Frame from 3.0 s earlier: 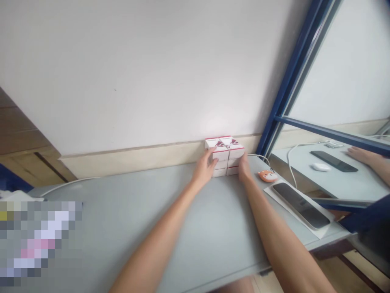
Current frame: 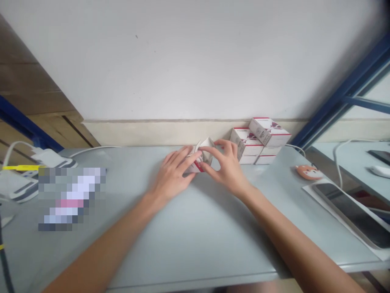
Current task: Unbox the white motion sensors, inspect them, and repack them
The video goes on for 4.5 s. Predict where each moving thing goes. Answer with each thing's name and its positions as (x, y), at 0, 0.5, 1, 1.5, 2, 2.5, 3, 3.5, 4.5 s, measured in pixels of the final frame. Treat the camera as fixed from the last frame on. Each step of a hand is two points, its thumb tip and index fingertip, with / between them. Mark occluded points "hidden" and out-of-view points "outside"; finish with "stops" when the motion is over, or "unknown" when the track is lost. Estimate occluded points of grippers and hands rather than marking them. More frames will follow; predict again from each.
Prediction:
small white mounting bracket: (206, 155) (226, 133) (254, 141) (251, 137) stops
left hand: (193, 167)/(200, 153) (190, 166)/(195, 147) (189, 167)/(198, 151) (190, 168)/(200, 154) (189, 167)/(198, 152) (189, 168)/(198, 153) (188, 168)/(198, 154) (188, 168)/(199, 156) (189, 171)/(204, 161)
right hand: (203, 162)/(201, 150) (228, 140)/(227, 133) (254, 138)/(252, 131) (205, 172)/(201, 168) (200, 171)/(200, 168) (201, 170)/(204, 170) (246, 134)/(243, 127) (259, 138)/(255, 133) (258, 141)/(252, 133)

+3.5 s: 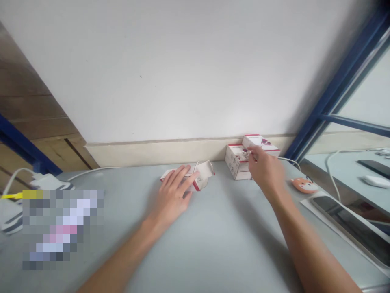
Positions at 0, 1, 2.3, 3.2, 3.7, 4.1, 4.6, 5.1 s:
white and red cardboard box: (193, 177) (193, 179) (189, 179) (182, 172) (163, 166) stops
white motion sensor: hidden hidden hidden (212, 164) (208, 185) (210, 182) (209, 196) (188, 196)
clear plastic bag: hidden hidden hidden (218, 162) (210, 179) (212, 176) (220, 176) (232, 158)
left hand: (186, 187)/(197, 175) (187, 190)/(202, 179) (187, 189)/(200, 177) (184, 182)/(182, 160) (169, 172)/(149, 155) (208, 199)/(197, 175) (208, 201)/(211, 195) (191, 192)/(198, 187)
right hand: (252, 155)/(249, 149) (251, 157)/(246, 150) (204, 181)/(202, 182) (238, 155)/(236, 160) (224, 162)/(224, 169) (225, 160)/(226, 166) (238, 158)/(237, 158) (260, 151)/(258, 148)

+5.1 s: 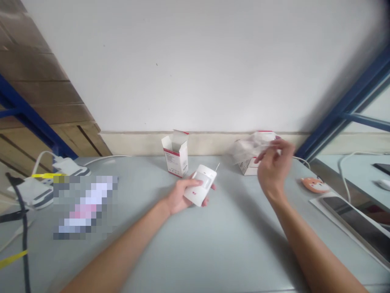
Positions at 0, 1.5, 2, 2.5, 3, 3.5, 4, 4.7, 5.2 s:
white motion sensor: (200, 185) (212, 196) (217, 198) (212, 199) (209, 204) (209, 202) (209, 203) (208, 201) (207, 197)
clear plastic bag: (245, 151) (219, 171) stops
left hand: (204, 181)/(210, 177) (205, 188)/(219, 187) (211, 189)/(223, 191) (213, 185)/(220, 205) (214, 183)/(221, 209) (215, 183)/(222, 206) (214, 184)/(222, 206) (211, 180)/(220, 203) (208, 177)/(219, 199)
right hand: (276, 146)/(274, 143) (237, 151)/(231, 155) (274, 135)/(270, 143) (307, 129)/(296, 138) (303, 134)/(290, 145) (298, 136)/(287, 148) (288, 138)/(278, 151) (274, 141)/(265, 154) unknown

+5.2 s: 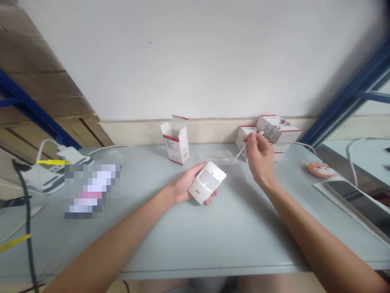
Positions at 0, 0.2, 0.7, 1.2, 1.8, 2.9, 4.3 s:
white motion sensor: (207, 182) (206, 179) (204, 177) (195, 164) (190, 168) (190, 169) (199, 175)
left hand: (208, 163)/(218, 183) (205, 161)/(219, 178) (200, 160)/(215, 172) (190, 150)/(201, 163) (188, 157)/(196, 162) (190, 158)/(196, 161) (198, 155)/(208, 170)

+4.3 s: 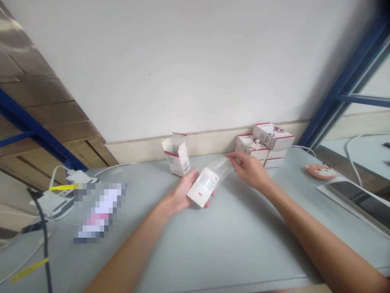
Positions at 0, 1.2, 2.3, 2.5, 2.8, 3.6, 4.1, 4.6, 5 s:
white motion sensor: (203, 187) (210, 170) (205, 171) (199, 166) (197, 164) (199, 166) (203, 167) (208, 169) (207, 172)
clear plastic bag: (218, 171) (211, 165) (206, 168) (204, 168) (204, 166) (203, 166) (206, 167) (211, 169) (210, 172)
left hand: (200, 168)/(211, 181) (210, 183)/(211, 174) (213, 178)/(207, 171) (202, 165)/(200, 162) (196, 162)/(195, 155) (201, 167)/(196, 161) (207, 172)/(188, 155) (208, 181)/(196, 160) (207, 178)/(204, 168)
right hand: (233, 160)/(227, 158) (213, 182)/(209, 172) (215, 183)/(207, 175) (217, 172)/(213, 175) (217, 167)/(215, 172) (218, 163)/(214, 170) (218, 163)/(220, 171) (223, 164)/(228, 167) (220, 169)/(226, 169)

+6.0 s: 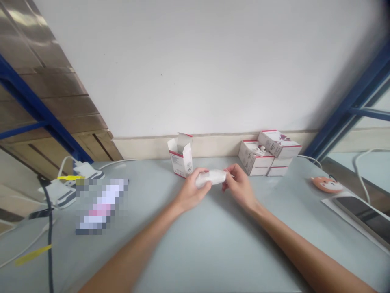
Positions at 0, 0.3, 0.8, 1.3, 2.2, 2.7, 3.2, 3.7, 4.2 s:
white and red cardboard box: (181, 156) (181, 156) (181, 156) (181, 156) (181, 156) (179, 157) (205, 175) stops
white motion sensor: (211, 177) (208, 178) (211, 174) (211, 175) (204, 180) (222, 167) (232, 157) (223, 159) (219, 160)
clear plastic bag: (213, 177) (210, 178) (213, 174) (213, 175) (204, 177) (220, 167) (232, 156) (224, 157) (220, 157)
left hand: (210, 183)/(209, 173) (207, 182)/(207, 174) (214, 182)/(206, 168) (203, 171)/(213, 172) (199, 162)/(202, 170) (191, 165)/(166, 143) (203, 182)/(207, 160) (205, 183)/(206, 158) (204, 184)/(207, 156)
right hand: (223, 169)/(227, 176) (221, 172)/(225, 179) (226, 165)/(231, 173) (226, 167)/(230, 174) (205, 202)/(204, 170) (213, 187)/(225, 164) (221, 174)/(229, 152) (215, 179)/(220, 156) (223, 173)/(223, 156)

